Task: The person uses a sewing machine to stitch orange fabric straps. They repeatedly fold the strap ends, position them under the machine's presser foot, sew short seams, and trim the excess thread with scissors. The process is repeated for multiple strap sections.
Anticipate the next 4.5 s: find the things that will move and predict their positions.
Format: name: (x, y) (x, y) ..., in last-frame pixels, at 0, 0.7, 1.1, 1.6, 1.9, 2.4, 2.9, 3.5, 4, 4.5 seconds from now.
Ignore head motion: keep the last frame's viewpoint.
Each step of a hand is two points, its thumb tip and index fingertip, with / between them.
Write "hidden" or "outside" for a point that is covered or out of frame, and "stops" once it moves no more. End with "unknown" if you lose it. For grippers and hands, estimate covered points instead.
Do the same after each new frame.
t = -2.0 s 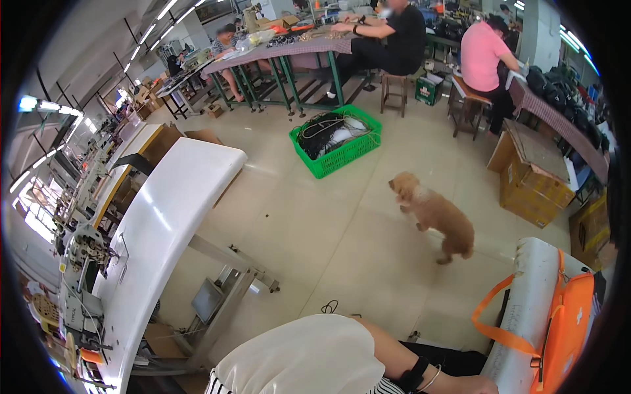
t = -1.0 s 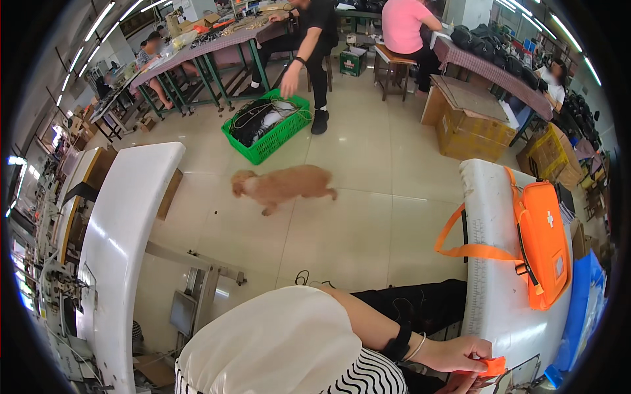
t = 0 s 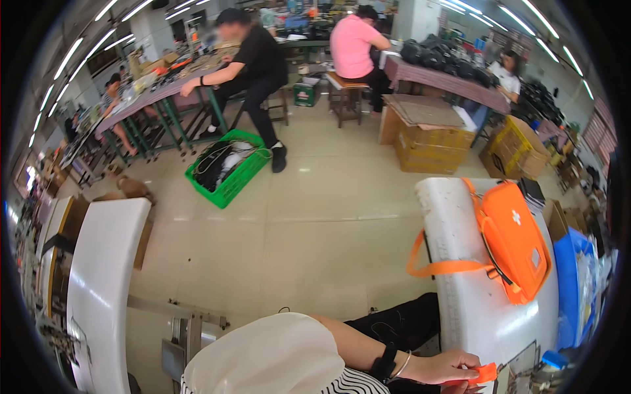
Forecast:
orange fabric strap: (481, 374) (473, 388) (470, 390) (456, 392) (453, 388) (449, 388) stops
left hand: (475, 375)/(470, 379) (469, 386)/(465, 388) (464, 390)/(462, 391) (455, 392)/(461, 391) (453, 387)/(461, 383) stops
right hand: (464, 382)/(470, 377) outside/(461, 389) outside/(462, 390) outside outside outside outside/(466, 393) (447, 393)/(458, 390) stops

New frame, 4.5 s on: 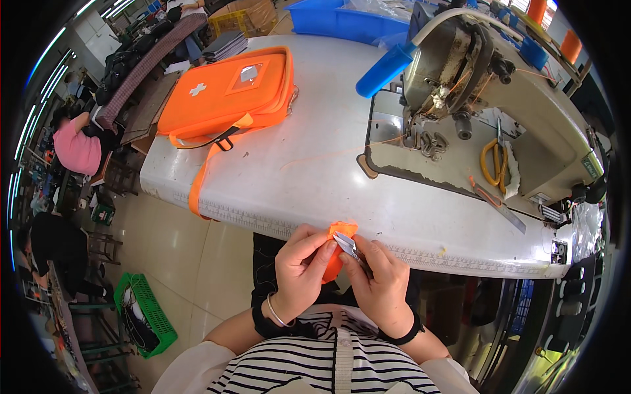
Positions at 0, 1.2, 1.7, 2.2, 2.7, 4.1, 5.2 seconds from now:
small metal thread snips: (353, 251) (348, 252) (357, 250) (355, 253) (354, 250) (343, 265) (346, 247)
left hand: (334, 244)/(336, 229) (330, 246)/(334, 236) (318, 238)/(327, 234) (322, 245)/(328, 234) (326, 247)/(328, 241) (316, 243)/(321, 227) (317, 242)/(324, 233)
right hand: (343, 256)/(354, 236) (339, 259)/(343, 243) (349, 259)/(355, 241) (345, 256)/(357, 231) (350, 254)/(357, 233) (332, 264)/(335, 230) (338, 252)/(349, 219)

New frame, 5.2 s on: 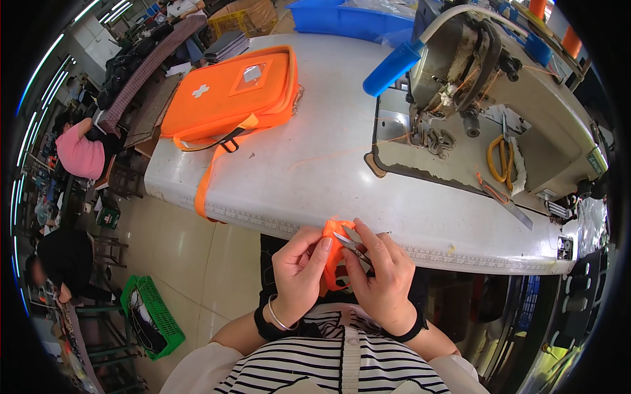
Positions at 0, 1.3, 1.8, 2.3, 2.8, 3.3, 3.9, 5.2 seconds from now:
orange fabric strap: (334, 251) (340, 253) (320, 247) (326, 250) (325, 252) (327, 248) (328, 257) (324, 253)
small metal thread snips: (356, 247) (370, 278) (332, 286) (349, 242) (348, 243) (354, 240) (347, 264) (346, 248)
left hand: (326, 242)/(333, 233) (328, 246)/(336, 235) (312, 231)/(318, 225) (318, 238)/(323, 224) (320, 240)/(323, 225) (322, 238)/(325, 227) (324, 243)/(329, 235) (319, 239)/(320, 237)
right hand: (347, 252)/(358, 219) (353, 255)/(363, 232) (317, 305)/(317, 303) (347, 251)/(355, 220) (344, 251)/(354, 223) (346, 256)/(336, 228) (355, 273)/(336, 246) (343, 256)/(339, 230)

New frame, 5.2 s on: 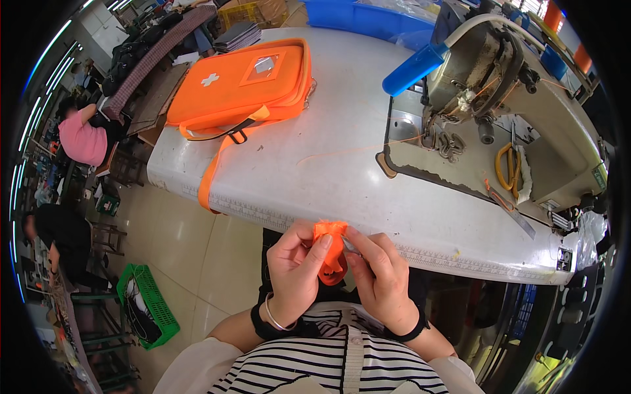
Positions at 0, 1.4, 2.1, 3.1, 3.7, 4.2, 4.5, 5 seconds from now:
orange fabric strap: (331, 252) (342, 257) (339, 255) (338, 255) (346, 256) (354, 247) (361, 248) (343, 244)
small metal thread snips: (353, 247) (371, 246) (363, 252) (358, 249) (371, 250) (372, 269) (399, 243) (366, 245)
left hand: (327, 237)/(328, 235) (342, 244)/(349, 238) (337, 244)/(343, 234) (336, 241)/(341, 233) (337, 242)/(348, 232) (348, 256)/(351, 231) (359, 254)/(358, 227) (340, 242)/(343, 233)
right hand: (349, 255)/(348, 229) (361, 255)/(377, 234) (355, 257)/(363, 229) (356, 258)/(356, 234) (369, 261)/(371, 231) (341, 262)/(361, 244) (373, 248)/(370, 244) (359, 255)/(371, 221)

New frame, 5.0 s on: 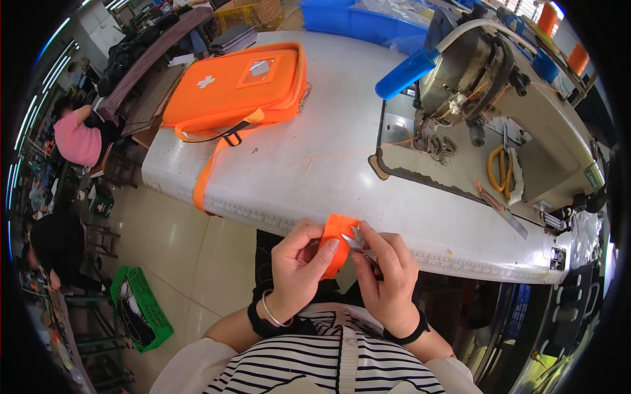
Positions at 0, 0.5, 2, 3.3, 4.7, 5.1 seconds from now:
orange fabric strap: (336, 244) (338, 246) (341, 253) (261, 253) (314, 139) (294, 123)
small metal thread snips: (359, 245) (368, 239) (370, 247) (460, 207) hidden hidden
left hand: (334, 243)/(336, 233) (335, 246)/(337, 238) (341, 247)/(345, 241) (226, 226)/(222, 211) (381, 176)/(385, 172) (357, 158)/(362, 155)
right hand: (352, 255)/(364, 222) (355, 255)/(350, 226) (362, 258)/(374, 229) (454, 216)/(462, 193) (438, 187)/(419, 160) (437, 187)/(415, 162)

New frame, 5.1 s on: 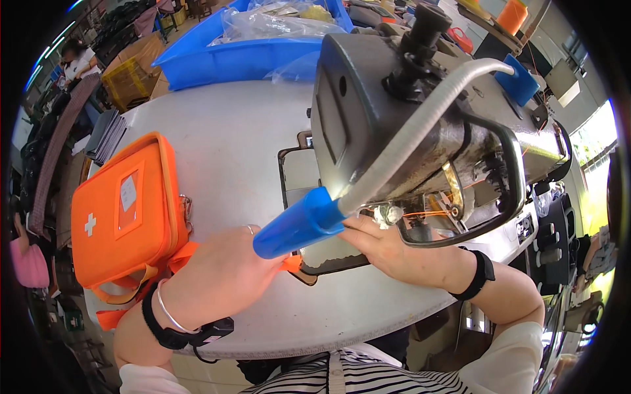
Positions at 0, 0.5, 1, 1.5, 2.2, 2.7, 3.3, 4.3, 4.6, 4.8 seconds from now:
orange fabric strap: (189, 257) (184, 261) (180, 261) (180, 263) (179, 264) (178, 264) (310, 294) (324, 285) (319, 280) (316, 280)
left hand: (273, 265)/(278, 259) (269, 276)/(270, 269) (261, 280)/(267, 270) (259, 283)/(262, 278) (259, 287)/(258, 282) (261, 284)/(262, 277) (313, 293)/(318, 281) (320, 281)/(323, 277) (311, 267)/(319, 266) (301, 262)/(310, 266)
right hand: (376, 243)/(341, 229) (362, 246)/(343, 232) (359, 250)/(341, 229) (365, 255)/(345, 237) (370, 253)/(347, 235) (360, 252)/(341, 229) (345, 295)/(343, 288) (355, 306)/(348, 294) (359, 310)/(341, 290) (358, 310)/(340, 290)

